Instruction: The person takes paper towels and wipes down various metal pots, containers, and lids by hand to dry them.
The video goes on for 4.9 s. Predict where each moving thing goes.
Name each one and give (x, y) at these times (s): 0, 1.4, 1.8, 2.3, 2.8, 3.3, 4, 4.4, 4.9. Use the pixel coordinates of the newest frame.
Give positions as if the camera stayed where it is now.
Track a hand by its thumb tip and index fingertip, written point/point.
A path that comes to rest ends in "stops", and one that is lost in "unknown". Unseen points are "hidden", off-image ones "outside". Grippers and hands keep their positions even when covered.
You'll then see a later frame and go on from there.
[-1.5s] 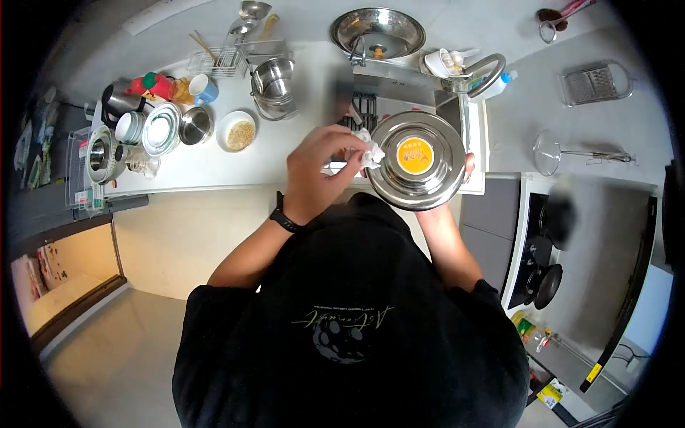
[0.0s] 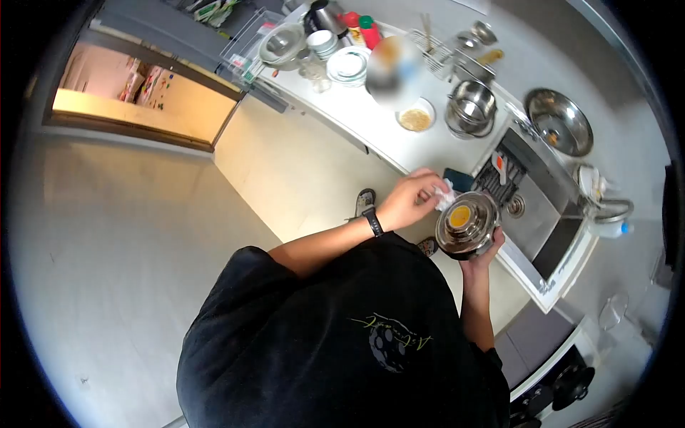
steel bowl with yellow sticker: (467, 225) (356, 113) (347, 93) (260, 46) (281, 40) stops
white paper towel sheet: hidden hidden hidden hidden outside outside outside outside (291, 37)
left hand: (439, 202)/(446, 195) (283, 107)/(285, 105) (287, 82)/(287, 81) (241, 57)/(253, 25) (272, 50)/(282, 25) (278, 48)/(285, 24) (294, 4)/(296, 4) outside (297, 57)/(305, 51)
right hand: (499, 225)/(479, 199) (376, 93)/(361, 91) (362, 75)/(353, 75) (255, 30)/(271, 29) (288, 36)/(284, 39) (300, 40)/(296, 45) (315, 60)/(309, 64) (305, 58)/(305, 61) (325, 61)/(323, 59)

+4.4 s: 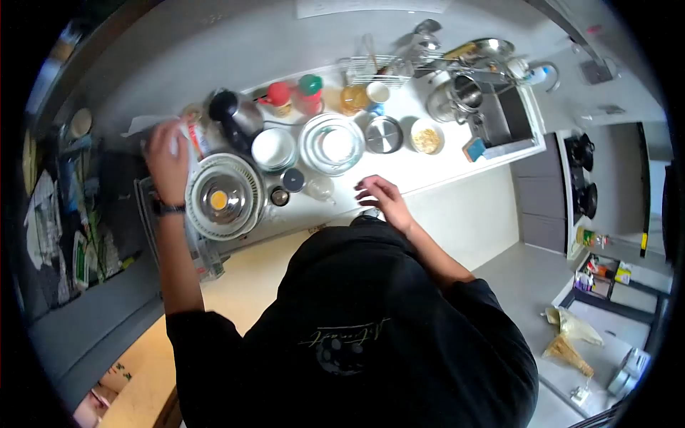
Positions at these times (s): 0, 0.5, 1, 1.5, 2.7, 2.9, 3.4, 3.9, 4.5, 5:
small crumpled paper towel: hidden hidden hidden hidden hidden hidden hidden (543, 203) (554, 215) hidden
white paper towel sheet: (150, 126) (422, 175) (425, 177) (408, 205) (342, 258) (343, 230) (477, 162) (544, 135) (594, 113) (582, 103)
shallow round steel dish: (383, 135) (383, 135) (383, 135) (383, 135) (406, 120) (408, 145) (462, 141) (516, 115) hidden hidden
left hand: (179, 135)/(183, 120) (376, 191)/(381, 176) (376, 206)/(375, 198) (378, 217)/(383, 205) (344, 242)/(338, 227) (371, 206)/(359, 182) (452, 126)/(452, 110) (508, 106)/(509, 96) (560, 93)/(563, 93) (549, 95)/(550, 93)
right hand: (369, 183)/(359, 186) (417, 168)/(388, 166) (420, 176)/(410, 172) (421, 148)/(416, 143) (427, 120)/(435, 118) (434, 143)/(444, 141) (472, 120)/(474, 112) (542, 203)/(543, 195) (555, 213)/(554, 209) (566, 165)/(565, 158)

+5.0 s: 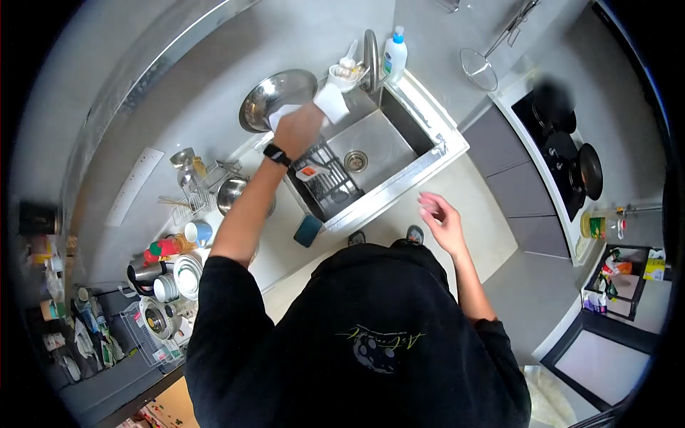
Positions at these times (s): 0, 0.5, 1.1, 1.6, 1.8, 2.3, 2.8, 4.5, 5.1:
white paper towel sheet: (324, 105) (396, 106) (445, 138) (447, 159) (406, 142) (340, 193) (332, 242) (452, 230) (444, 220)
shallow round steel dish: hidden (412, 108) hidden hidden hidden (359, 170) (325, 192) (464, 213) (456, 207)
left hand: (317, 121)/(321, 115) (400, 124)/(407, 96) (458, 149)/(441, 116) (448, 142)/(435, 110) (409, 134)/(387, 101) (331, 143)/(346, 130) (313, 191)/(312, 174) (472, 194)/(485, 204) (466, 236)/(451, 171)
right hand: (422, 212)/(424, 195) (436, 113)/(404, 109) (440, 135)/(386, 128) (435, 146)/(386, 121) (419, 183)/(378, 107) (376, 213)/(338, 148) (418, 174)/(407, 160) (538, 385)/(546, 378) (446, 258)/(466, 170)

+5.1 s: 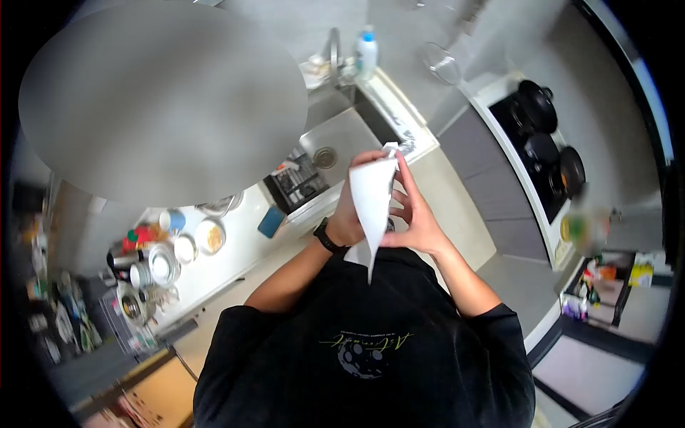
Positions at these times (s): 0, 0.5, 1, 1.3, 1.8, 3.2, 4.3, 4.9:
white paper towel sheet: (371, 201) (275, 223) (261, 237) (288, 234) (303, 207) (284, 210) (274, 184) (255, 194)
shallow round steel dish: (394, 193) (292, 229) (300, 215) (306, 204) (327, 181) (302, 196) (293, 178) (282, 181)
left hand: (394, 218)/(382, 154) (277, 219)/(280, 193) (273, 225)/(242, 193) (311, 260)/(289, 225) (328, 226)/(308, 180) (276, 177)/(294, 161) (262, 221)/(261, 193) (258, 199)/(256, 183)
right hand: (377, 242)/(403, 154) (303, 268)/(271, 185) (287, 259)/(255, 179) (317, 231)/(287, 180) (334, 209)/(295, 169) (321, 226)/(269, 200) (308, 214)/(283, 126) (289, 210)/(276, 127)

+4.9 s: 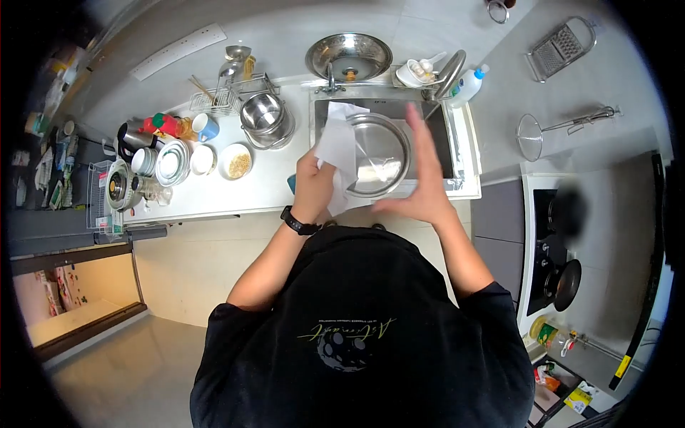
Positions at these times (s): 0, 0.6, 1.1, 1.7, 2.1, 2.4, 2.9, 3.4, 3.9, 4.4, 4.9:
white paper towel sheet: (338, 152) (371, 137) (386, 155) (355, 176) (381, 172) (386, 169) (391, 180) (367, 169) (362, 168) (339, 171) (341, 162)
shallow round steel dish: (371, 156) (382, 161) (370, 160) (384, 163) (377, 167) (385, 163) (382, 159) (385, 159) (357, 189) (361, 163) (318, 171)
left hand: (339, 157)/(345, 142) (364, 165)/(372, 152) (395, 210)/(405, 181) (388, 212)/(374, 173) (397, 230)/(404, 183) (401, 218)/(403, 154) (402, 229)/(404, 175) (373, 197)/(379, 165) (361, 173)/(378, 158) (337, 154)/(335, 140) (330, 161)/(330, 144)
right hand: (381, 189)/(414, 111) (424, 149)/(384, 138) (421, 148)/(380, 147) (429, 149)/(396, 144) (424, 148)/(385, 147) (428, 146)/(388, 139) (432, 140)/(391, 137) (429, 141)/(396, 136) (405, 156)/(373, 154) (385, 157)/(373, 147) (363, 158)/(354, 143)

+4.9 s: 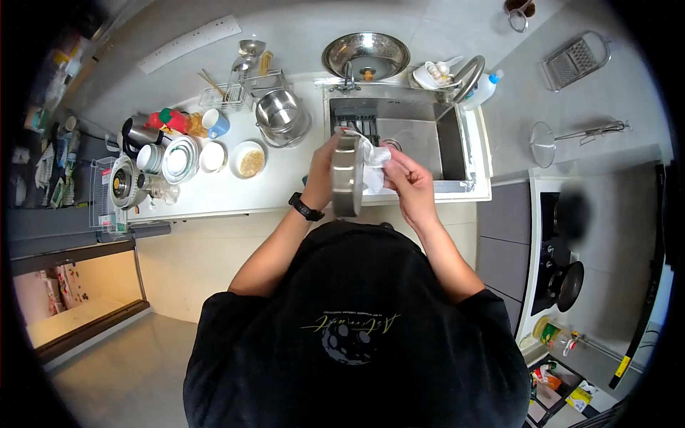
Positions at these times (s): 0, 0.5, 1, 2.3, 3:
white paper towel sheet: (372, 166) (378, 164) (435, 174) (374, 217) (234, 296)
shallow round steel dish: (348, 174) (336, 173) (415, 190) (376, 237) (228, 295)
left hand: (362, 164)/(360, 147) (360, 153)/(377, 131) (427, 151)/(426, 140) (354, 238)/(365, 216) (236, 297)/(239, 296)
right hand: (396, 164)/(385, 147) (386, 182)/(387, 172) (446, 171)/(453, 165) (394, 221)/(376, 200) (243, 299)/(222, 286)

